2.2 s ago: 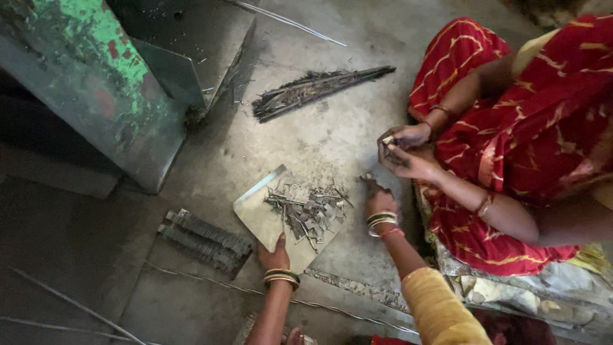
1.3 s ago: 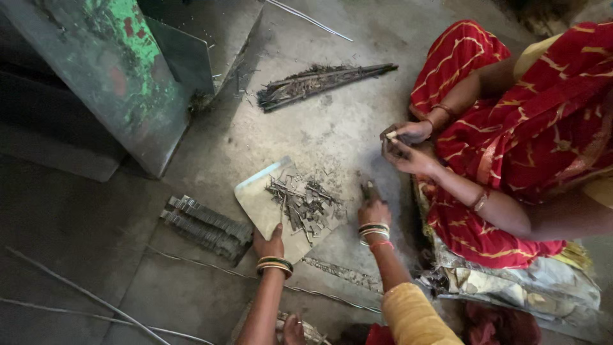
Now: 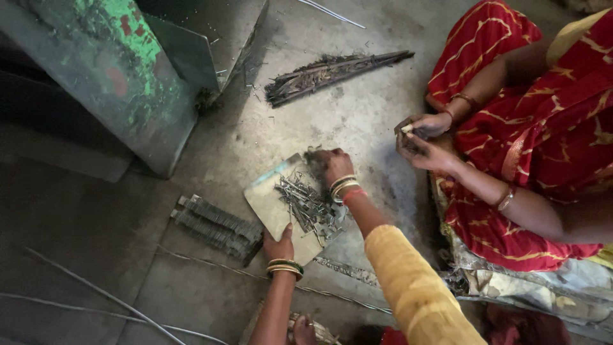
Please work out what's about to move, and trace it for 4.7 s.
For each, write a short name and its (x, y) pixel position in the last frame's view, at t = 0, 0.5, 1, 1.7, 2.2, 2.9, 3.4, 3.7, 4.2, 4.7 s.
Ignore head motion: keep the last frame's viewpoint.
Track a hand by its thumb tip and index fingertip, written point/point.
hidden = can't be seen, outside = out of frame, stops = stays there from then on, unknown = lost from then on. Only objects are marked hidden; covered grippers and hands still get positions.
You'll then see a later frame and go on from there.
flat square metal sheet tray: (294, 208) (298, 208) (295, 208) (299, 197) (232, 174) (244, 179) (310, 192) (307, 190) stops
small metal scraper piece: (314, 158) (361, 201) (327, 207) (371, 194) (335, 204) (334, 164) (394, 174) (384, 167) (342, 168) (333, 175)
pile of small metal scraps: (308, 204) (311, 203) (306, 203) (309, 190) (245, 169) (264, 173) (322, 186) (320, 184) (317, 183) (316, 181)
left hand: (291, 224)/(273, 217) (292, 224)/(270, 216) (291, 224)/(272, 216) (289, 215)/(280, 208) (225, 205)/(205, 189) (240, 205)/(230, 193) (298, 208)/(286, 196) (299, 204)/(285, 193) stops
right hand: (323, 163)/(312, 152) (376, 202)/(368, 193) (334, 216)/(334, 199) (379, 200)/(378, 190) (349, 199)/(339, 196) (336, 167)/(339, 163) (394, 180)/(404, 181) (385, 168)/(391, 157) (351, 172)/(351, 160) (338, 176)/(337, 168)

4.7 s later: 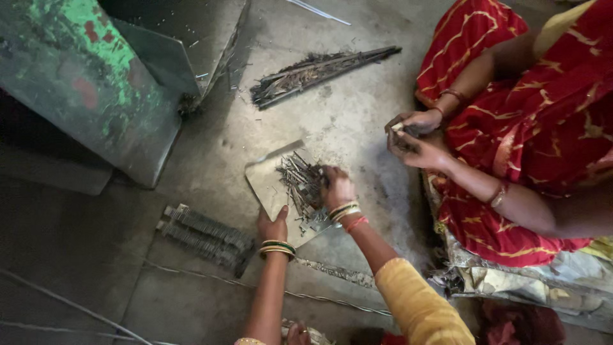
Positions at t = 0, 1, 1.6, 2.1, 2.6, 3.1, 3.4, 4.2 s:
flat square metal sheet tray: (292, 193) (290, 199) (285, 197) (295, 194) (282, 217) (309, 247) (320, 208) (454, 111)
small metal scraper piece: (321, 178) (340, 190) (351, 182) (327, 168) (351, 217) (335, 222) hidden hidden
pile of small metal scraps: (304, 185) (302, 191) (300, 187) (302, 182) (292, 162) (297, 161) (312, 139) (411, 88)
left hand: (286, 208)/(273, 199) (283, 211)/(269, 203) (283, 210)/(270, 203) (284, 202)/(268, 194) (274, 188)/(258, 177) (276, 185)/(256, 173) (289, 167)/(260, 162) (367, 90)/(362, 91)
right hand: (326, 179)/(325, 172) (345, 198)/(340, 183) (354, 192)/(355, 180) (335, 179)/(333, 162) (360, 219)/(353, 214) (347, 226)/(341, 218) (328, 237)/(328, 232) (323, 228)/(323, 222)

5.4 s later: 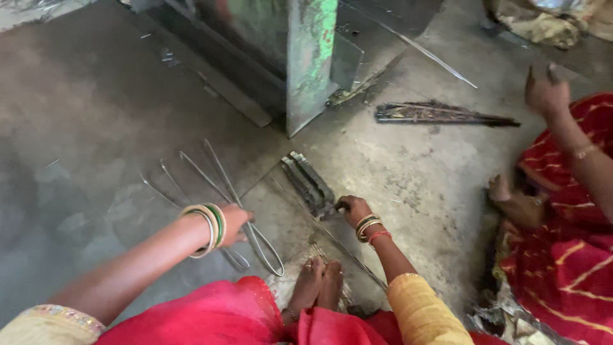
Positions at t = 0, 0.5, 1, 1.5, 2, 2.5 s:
left hand: (244, 239)/(250, 218) (277, 227)/(282, 196) (332, 241)/(327, 216) (349, 230)/(359, 226) (355, 230)/(363, 218) (364, 250)/(361, 223)
right hand: (348, 209)/(337, 205) (341, 187)/(330, 180) (342, 226)/(340, 217) (359, 229)/(357, 220) (371, 213)/(366, 204) (379, 216)/(371, 204)

